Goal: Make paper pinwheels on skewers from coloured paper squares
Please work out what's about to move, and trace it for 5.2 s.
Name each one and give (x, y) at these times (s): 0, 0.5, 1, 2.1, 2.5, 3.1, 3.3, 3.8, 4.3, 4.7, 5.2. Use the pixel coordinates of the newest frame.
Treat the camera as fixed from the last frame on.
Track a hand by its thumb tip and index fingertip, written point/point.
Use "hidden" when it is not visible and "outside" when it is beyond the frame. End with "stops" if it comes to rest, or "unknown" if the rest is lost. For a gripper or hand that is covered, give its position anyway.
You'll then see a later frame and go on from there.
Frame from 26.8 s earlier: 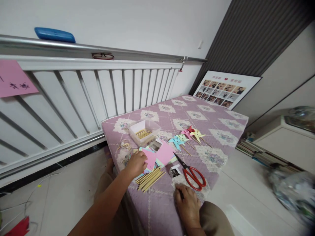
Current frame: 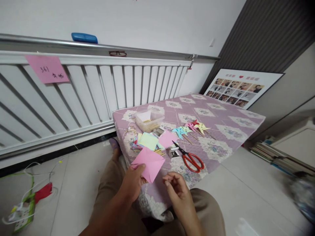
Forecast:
pink paper square: (148, 164) (150, 172) (149, 174) (151, 177) (150, 178) (152, 192) (153, 191) (156, 179) (154, 179) (148, 174) (149, 179)
left hand: (147, 164)/(148, 161) (148, 173)/(152, 168) (148, 174)/(148, 171) (151, 181)/(150, 184) (148, 181)/(149, 181) (146, 194)/(149, 195) (146, 195)/(149, 197) (146, 179)/(150, 179) (155, 181)/(155, 178) (148, 173)/(149, 172) (149, 178)/(150, 180)
right hand: (167, 181)/(168, 176) (158, 187)/(153, 183) (153, 189)/(150, 188) (155, 184)/(155, 192) (163, 183)/(167, 179) (149, 191)/(147, 184) (148, 191)/(146, 185) (157, 178)/(156, 175) (155, 179)/(154, 174) (163, 182)/(163, 179) (155, 198)/(151, 187)

